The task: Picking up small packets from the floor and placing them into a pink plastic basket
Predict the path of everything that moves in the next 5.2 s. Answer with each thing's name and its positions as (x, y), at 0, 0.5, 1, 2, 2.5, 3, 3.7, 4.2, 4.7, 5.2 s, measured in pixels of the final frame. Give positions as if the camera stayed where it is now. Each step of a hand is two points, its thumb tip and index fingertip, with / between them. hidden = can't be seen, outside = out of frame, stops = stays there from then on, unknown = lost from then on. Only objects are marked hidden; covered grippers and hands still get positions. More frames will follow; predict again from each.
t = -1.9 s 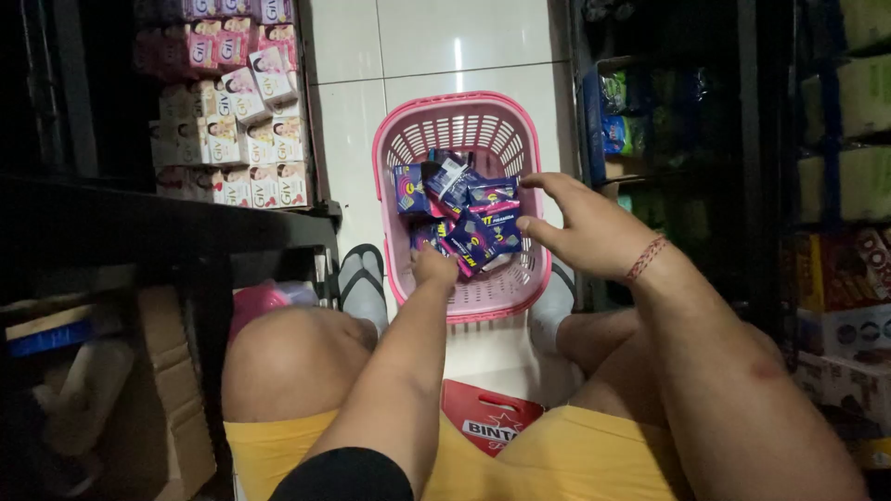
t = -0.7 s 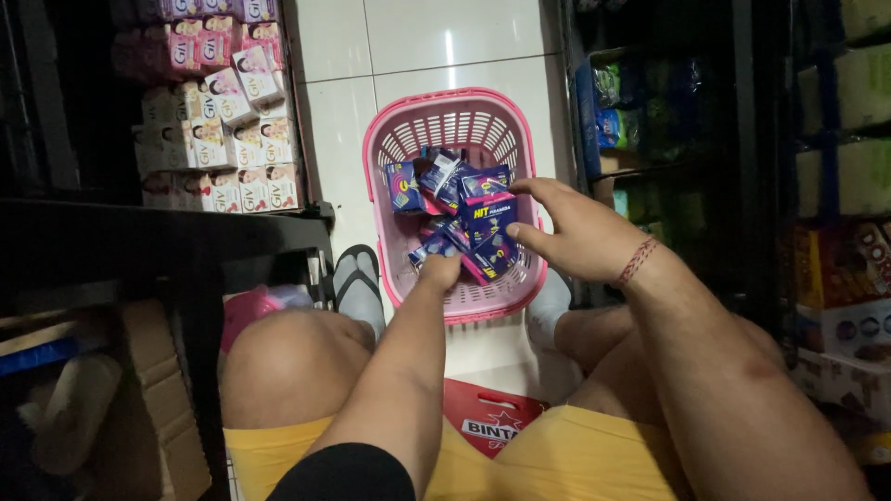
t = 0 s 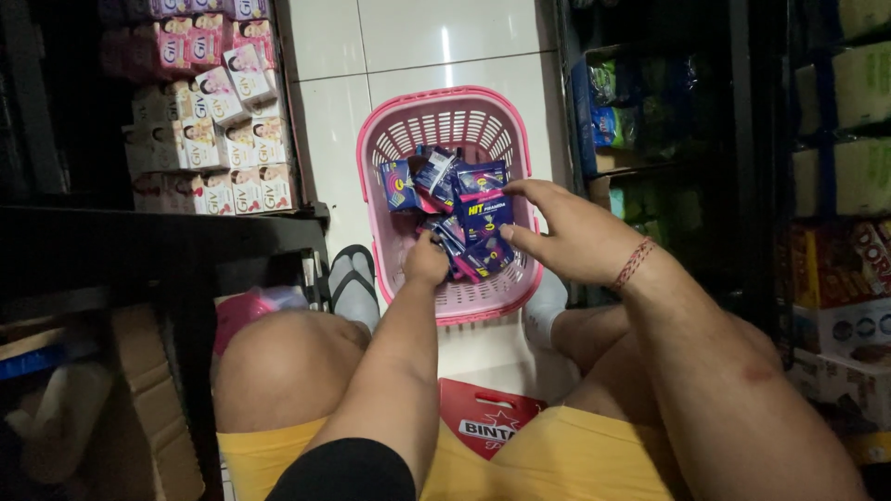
strip of blue HIT sachets: hidden (439, 256) (441, 250) (474, 188) (477, 199) (474, 203) (514, 169) (510, 176) (466, 173) (457, 182)
left hand: (438, 251)/(440, 241) (447, 268)/(429, 260) (453, 253)/(440, 261) (462, 220)/(436, 220) (459, 235)/(452, 220) (444, 229)/(436, 225) (389, 202)/(391, 205) (424, 184)/(428, 172) (445, 176)/(428, 154) (438, 176)/(421, 164)
right hand: (505, 232)/(505, 190) (506, 234)/(502, 191) (504, 223)/(501, 182) (479, 230)/(481, 199) (466, 225)/(479, 199) (471, 240)/(488, 208) (519, 191)/(533, 165) (507, 192)/(521, 154) (510, 178)/(513, 133) (482, 214)/(486, 150)

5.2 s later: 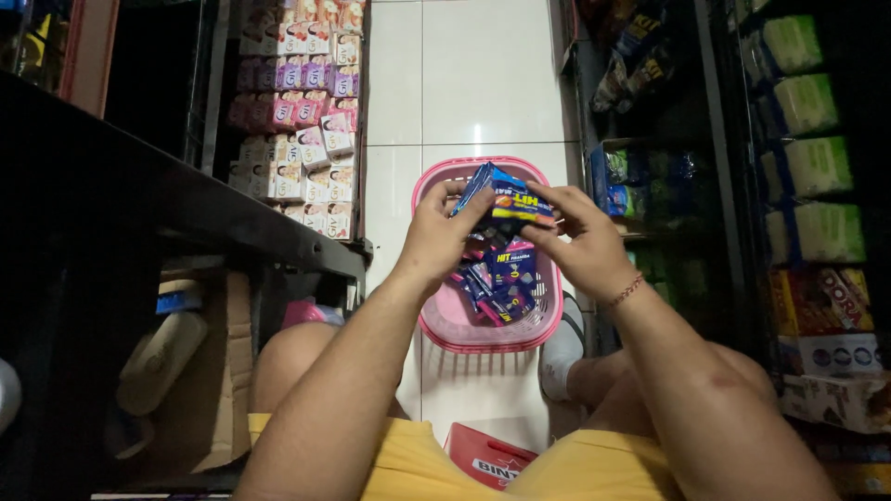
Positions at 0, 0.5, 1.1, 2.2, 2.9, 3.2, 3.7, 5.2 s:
strip of blue HIT sachets: (504, 205) (542, 201) (521, 240) (515, 319) (424, 333) (461, 265) (485, 248) (536, 236)
single blue HIT sachet: hidden hidden hidden hidden (647, 299) (564, 267) (529, 262) hidden
left hand: (493, 192)/(476, 192) (519, 252)/(491, 194) (516, 236)/(519, 226) (519, 289)/(521, 296) (459, 309)/(429, 314) (488, 242)/(476, 253) (481, 214)/(481, 233) (531, 270)/(531, 255)
right hand: (520, 232)/(527, 184) (570, 189)/(562, 191) (559, 220)/(565, 197) (520, 329)/(543, 329) (630, 281)/(626, 257) (549, 260)/(558, 268) (532, 242)/(543, 206) (549, 233)/(545, 212)

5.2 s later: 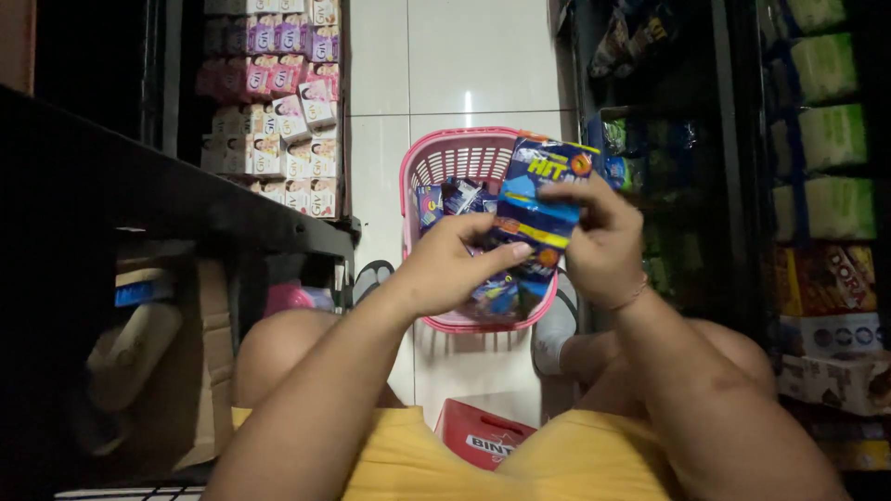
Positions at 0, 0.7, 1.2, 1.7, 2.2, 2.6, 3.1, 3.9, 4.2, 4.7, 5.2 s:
strip of blue HIT sachets: (536, 216) (506, 302) (516, 306) (448, 278) (489, 237) (520, 208) (493, 303) (499, 336) (450, 301) (487, 244) (516, 223)
left hand: (530, 253)/(530, 236) (509, 293)/(513, 298) (504, 289)/(510, 299) (457, 254)/(459, 257) (502, 204)/(503, 203) (498, 239)/(498, 230) (490, 294)/(496, 291) (497, 323)/(487, 327) (482, 275)/(479, 278) (502, 212)/(493, 208) (516, 252)/(509, 250)
right hand: (549, 212)/(545, 190) (529, 287)/(527, 279) (530, 283)/(532, 282) (540, 262)/(543, 257) (515, 248)/(490, 230) (546, 192)/(536, 182) (506, 297)/(510, 288) (517, 327)/(519, 338) (555, 255)/(567, 266) (527, 251)/(498, 203) (556, 186)/(567, 162)

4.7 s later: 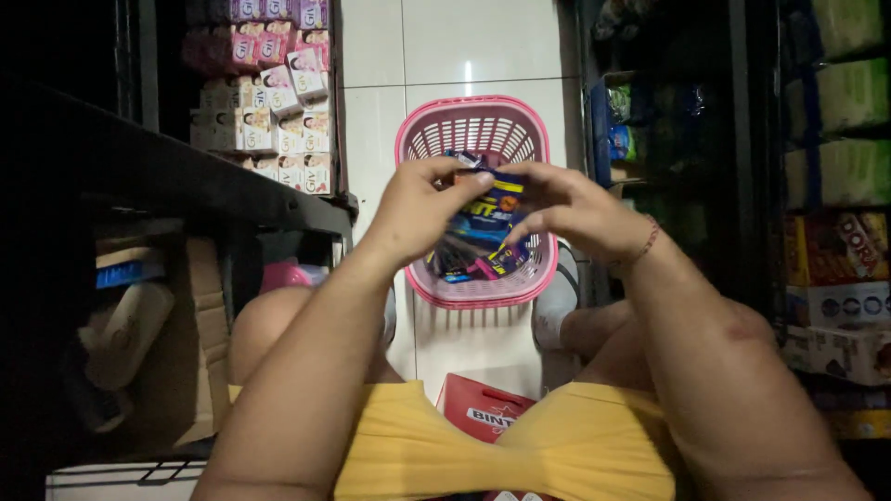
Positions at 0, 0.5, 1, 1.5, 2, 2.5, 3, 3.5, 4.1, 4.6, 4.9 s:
strip of blue HIT sachets: (484, 217) (514, 195) (496, 257) (499, 277) (501, 276) (427, 282) (474, 205) (490, 213) (490, 232) (500, 275) (499, 288)
single blue HIT sachet: hidden hidden hidden hidden hidden (610, 247) (521, 205) hidden hidden hidden hidden
left hand: (499, 183)/(491, 181) (513, 224)/(507, 223) (508, 257)/(506, 252) (503, 270)/(496, 269) (506, 269)/(499, 269) (450, 255)/(439, 257) (487, 172)/(483, 182) (495, 158)/(503, 168) (499, 228)/(495, 226) (494, 268)/(487, 263) (493, 280)/(495, 273)
right hand: (525, 224)/(495, 176) (555, 157)/(567, 132) (503, 239)/(513, 225) (516, 270)/(526, 268) (518, 264)/(534, 276) (575, 227)/(595, 246) (518, 201)/(521, 170) (504, 193)/(504, 183) (529, 177)/(510, 144) (510, 271)/(523, 273) (512, 284)/(533, 289)

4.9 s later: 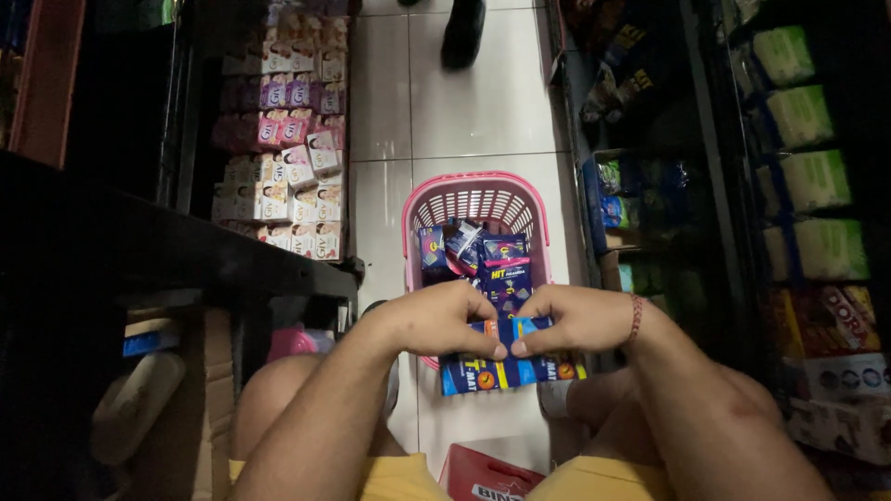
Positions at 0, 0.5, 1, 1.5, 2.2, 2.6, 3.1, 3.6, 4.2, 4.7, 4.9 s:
strip of blue HIT sachets: (501, 359) (495, 361) (458, 348) (486, 273) (518, 253) (493, 312) (508, 347) (507, 363) (498, 365) (414, 376) (442, 301)
single blue HIT sachet: hidden hidden hidden hidden hidden hidden hidden hidden hidden (589, 339) (539, 282)
left hand: (495, 352)/(497, 344) (493, 352)/(485, 353) (460, 317)/(451, 324) (505, 240)/(478, 235) (505, 278)/(506, 273) (516, 310)/(507, 300) (513, 338)/(502, 331) (517, 362)/(485, 366) (503, 360)/(487, 365) (427, 331)/(417, 334) (466, 251)/(460, 260)
right hand: (514, 354)/(534, 360) (507, 353)/(533, 361) (560, 300)/(567, 309) (512, 289)/(501, 249) (552, 232)/(549, 227) (523, 300)/(512, 242) (520, 343)/(531, 339) (518, 353)/(542, 359) (511, 356)/(534, 366) (595, 292)/(588, 288) (522, 276)/(530, 279)

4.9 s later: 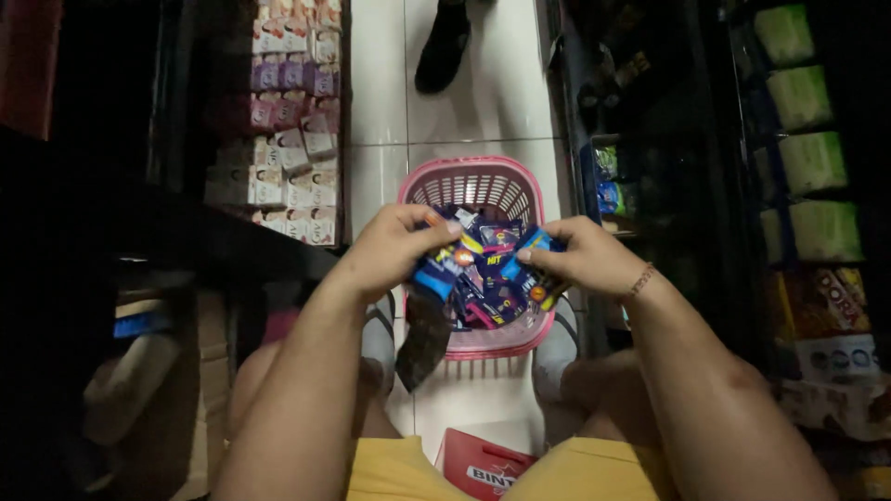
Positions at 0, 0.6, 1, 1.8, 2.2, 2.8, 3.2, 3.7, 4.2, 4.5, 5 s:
strip of blue HIT sachets: (437, 285) (457, 240) (493, 261) (481, 307) (483, 345) (493, 348) (491, 347) (363, 332) (451, 246) (478, 251) (514, 228)
single blue HIT sachet: (536, 267) (502, 278) hidden hidden hidden hidden hidden hidden hidden hidden hidden
single blue HIT sachet: hidden hidden hidden hidden hidden hidden hidden (630, 334) (536, 269) hidden hidden
left hand: (463, 234)/(456, 244) (462, 206)/(467, 224) (507, 235)/(507, 236) (493, 303)/(492, 304) (497, 332)/(488, 330) (494, 331)/(473, 335) (490, 328)/(472, 332) (397, 290)/(391, 296) (465, 223)/(472, 224) (476, 262)/(479, 212) (506, 265)/(499, 239)
right hand: (519, 261)/(527, 264) (510, 250)/(520, 220) (495, 261)/(494, 247) (505, 303)/(492, 288) (506, 340)/(525, 345) (505, 348)/(536, 360) (503, 345)/(535, 354) (597, 302)/(588, 304) (518, 272)/(521, 244) (535, 234)/(528, 210) (532, 214)/(533, 205)

